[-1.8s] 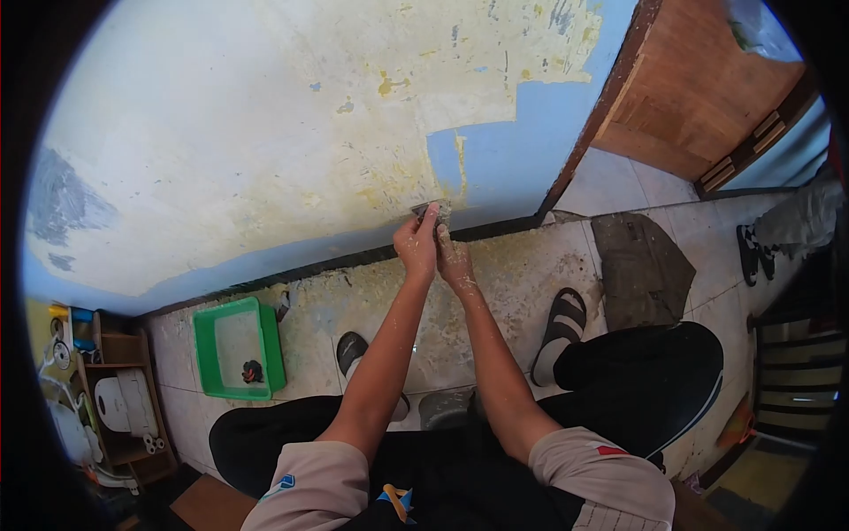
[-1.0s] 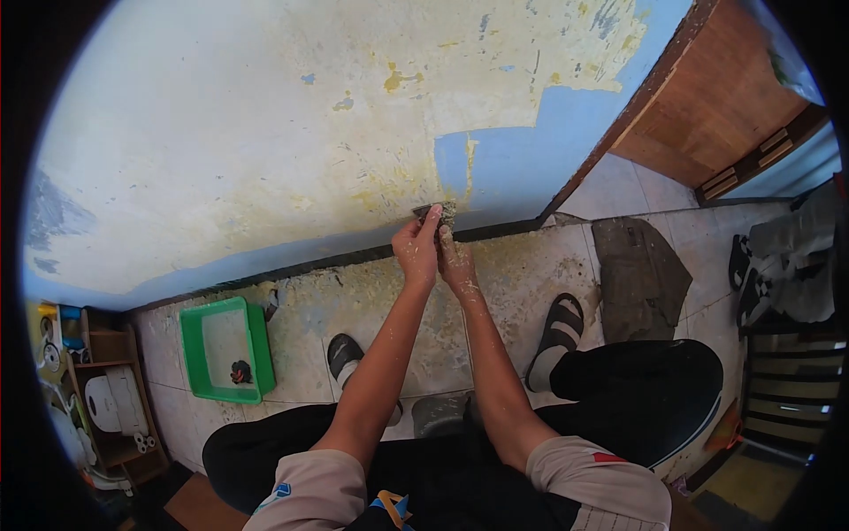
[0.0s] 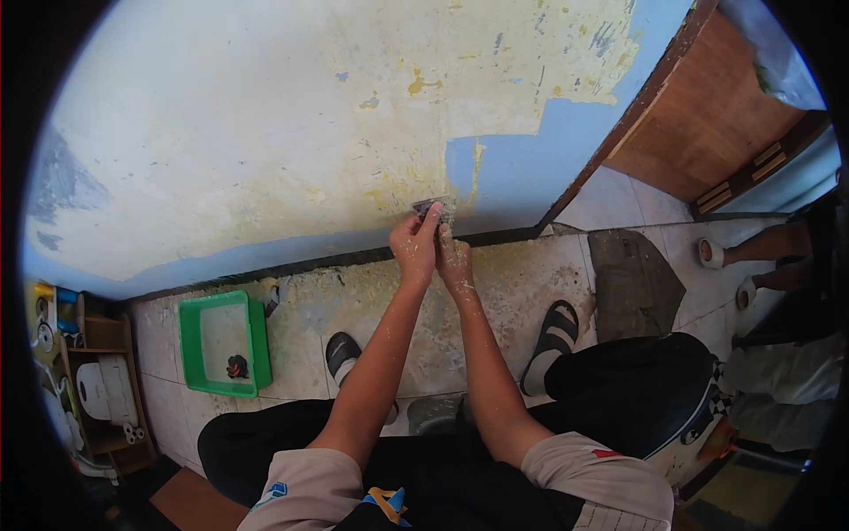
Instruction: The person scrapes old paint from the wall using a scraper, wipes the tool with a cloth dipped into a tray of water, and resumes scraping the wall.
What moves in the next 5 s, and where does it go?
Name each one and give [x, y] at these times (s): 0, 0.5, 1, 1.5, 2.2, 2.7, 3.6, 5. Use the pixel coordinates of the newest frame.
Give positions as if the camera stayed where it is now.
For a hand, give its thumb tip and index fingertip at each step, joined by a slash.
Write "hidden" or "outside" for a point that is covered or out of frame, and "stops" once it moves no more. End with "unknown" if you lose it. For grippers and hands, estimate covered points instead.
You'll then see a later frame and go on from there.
left hand: [434, 206]/[437, 219] [436, 209]/[441, 225] [432, 194]/[436, 212] [434, 208]/[435, 228] [436, 204]/[436, 226] [434, 185]/[438, 205] stops

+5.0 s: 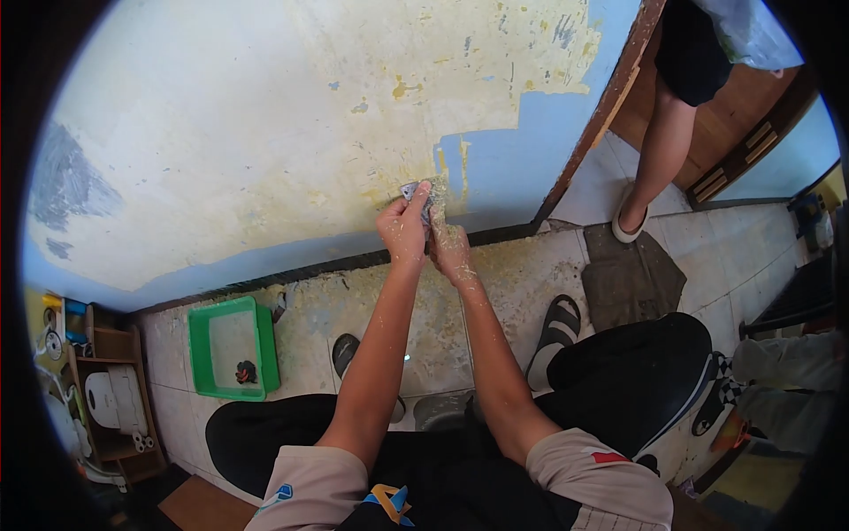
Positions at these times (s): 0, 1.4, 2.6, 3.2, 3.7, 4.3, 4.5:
metal paint scraper: [422, 195] [421, 189] [417, 175] [413, 165] [418, 199] [426, 192] [425, 183]
left hand: [423, 185]/[424, 207] [420, 177]/[423, 199] [418, 162]/[422, 180] [416, 157]/[418, 176] [419, 187]/[420, 210] [429, 183]/[428, 205] [428, 172]/[430, 191]
right hand: [434, 209]/[429, 243] [432, 201]/[431, 239] [426, 192]/[424, 225] [425, 188]/[423, 217] [426, 213]/[420, 232] [433, 208]/[430, 235] [434, 198]/[433, 228]

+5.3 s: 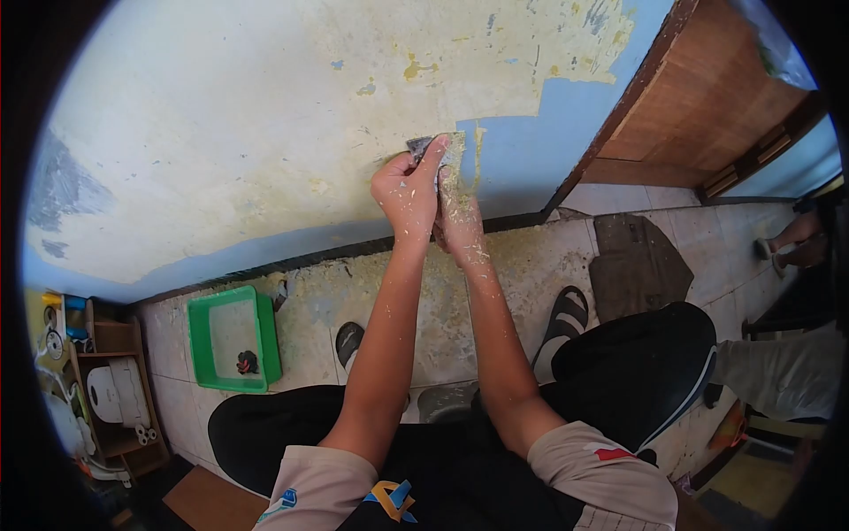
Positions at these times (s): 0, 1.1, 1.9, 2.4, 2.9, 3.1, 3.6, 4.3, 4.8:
metal paint scraper: [434, 153] [436, 172] [437, 181] [436, 158] [450, 209] [449, 208] [451, 181] [447, 204] [448, 182]
left hand: [439, 142]/[435, 167] [440, 161]/[439, 178] [438, 172]/[435, 197] [441, 150]/[437, 182] [454, 203]/[451, 222] [454, 202]/[452, 220] [450, 175]/[449, 195] [447, 197]/[443, 221] [447, 177]/[443, 203]
right hand: [445, 170]/[435, 209] [445, 186]/[434, 217] [448, 194]/[440, 234] [448, 175]/[445, 209] [454, 225]/[448, 233] [452, 224]/[447, 227] [457, 195]/[452, 215] [451, 217]/[441, 232] [457, 198]/[447, 223]

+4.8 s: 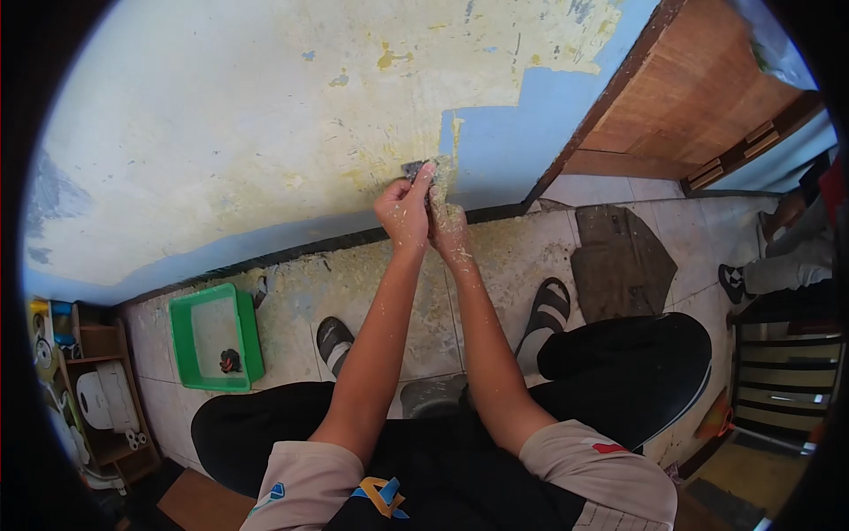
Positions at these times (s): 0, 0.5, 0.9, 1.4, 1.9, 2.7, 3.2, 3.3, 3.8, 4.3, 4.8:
metal paint scraper: [426, 174] [424, 172] [423, 194] [421, 192] [423, 163] [421, 164] [420, 179] [421, 180] [420, 171] stops
left hand: [424, 169]/[420, 196] [426, 164]/[422, 192] [425, 189]/[419, 214] [422, 187]/[419, 211] [423, 158]/[419, 185] [425, 153]/[421, 186] [424, 174]/[420, 202] [423, 173]/[418, 203] [423, 168]/[422, 197] [422, 157]/[416, 189] [420, 162]/[417, 191]
right hand: [435, 190]/[425, 215] [432, 186]/[421, 215] [432, 206]/[421, 233] [430, 205]/[419, 227] [437, 170]/[419, 195] [433, 173]/[425, 201] [434, 190]/[422, 221] [432, 190]/[421, 219] [431, 186]/[424, 211] [430, 180]/[424, 202] [423, 185]/[421, 213]

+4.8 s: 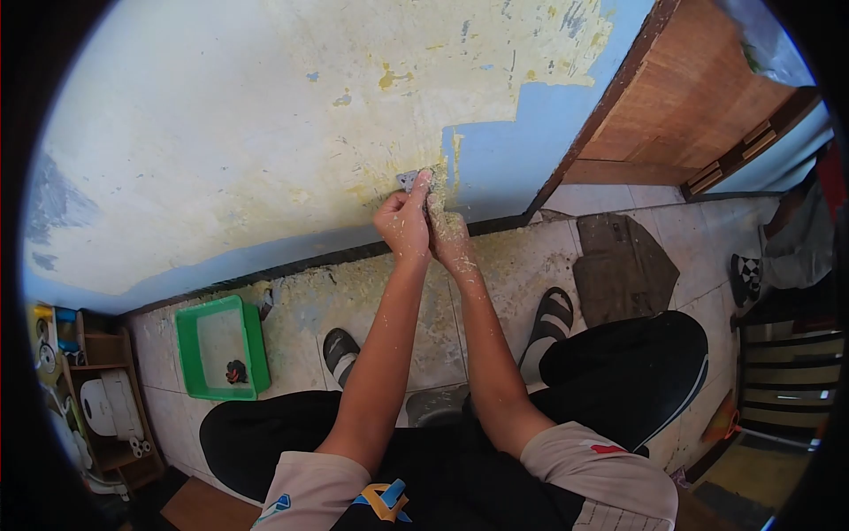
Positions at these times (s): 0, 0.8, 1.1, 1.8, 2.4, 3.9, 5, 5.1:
metal paint scraper: [419, 183] [419, 181] [421, 180] [418, 172] [417, 174] [417, 171] [419, 136] [419, 142]
left hand: [422, 177]/[420, 206] [423, 174]/[419, 204] [425, 171]/[422, 201] [423, 165]/[415, 199] [424, 166]/[418, 197] [421, 169]/[419, 194] [422, 137]/[416, 167] [421, 141]/[415, 171]
right hand: [426, 199]/[424, 227] [428, 193]/[423, 229] [433, 190]/[423, 219] [429, 190]/[420, 212] [431, 190]/[419, 222] [431, 185]/[427, 227] [432, 157]/[416, 191] [431, 155]/[412, 185]

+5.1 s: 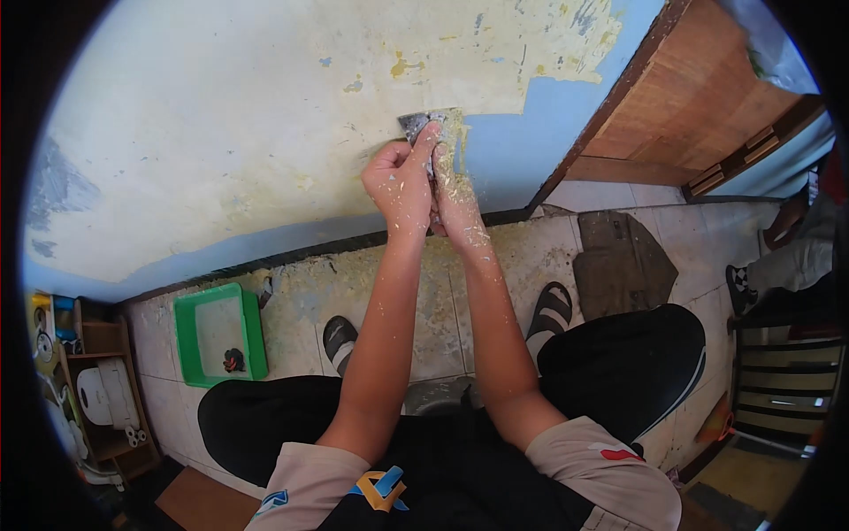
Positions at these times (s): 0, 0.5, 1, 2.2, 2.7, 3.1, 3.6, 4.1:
metal paint scraper: [427, 131] [429, 135] [431, 195] [442, 181] [437, 190] [434, 197] [434, 183] [431, 191]
left hand: [428, 130]/[422, 160] [432, 133]/[426, 163] [435, 190]/[431, 214] [445, 178]/[441, 198] [438, 183]/[434, 206] [439, 190]/[435, 214] [439, 177]/[435, 201] [435, 182]/[432, 206]
right hand: [438, 144]/[418, 174] [439, 155]/[423, 186] [442, 201]/[435, 232] [448, 191]/[436, 217] [444, 196]/[434, 220] [442, 204]/[431, 230] [441, 192]/[428, 214] [438, 196]/[426, 210]

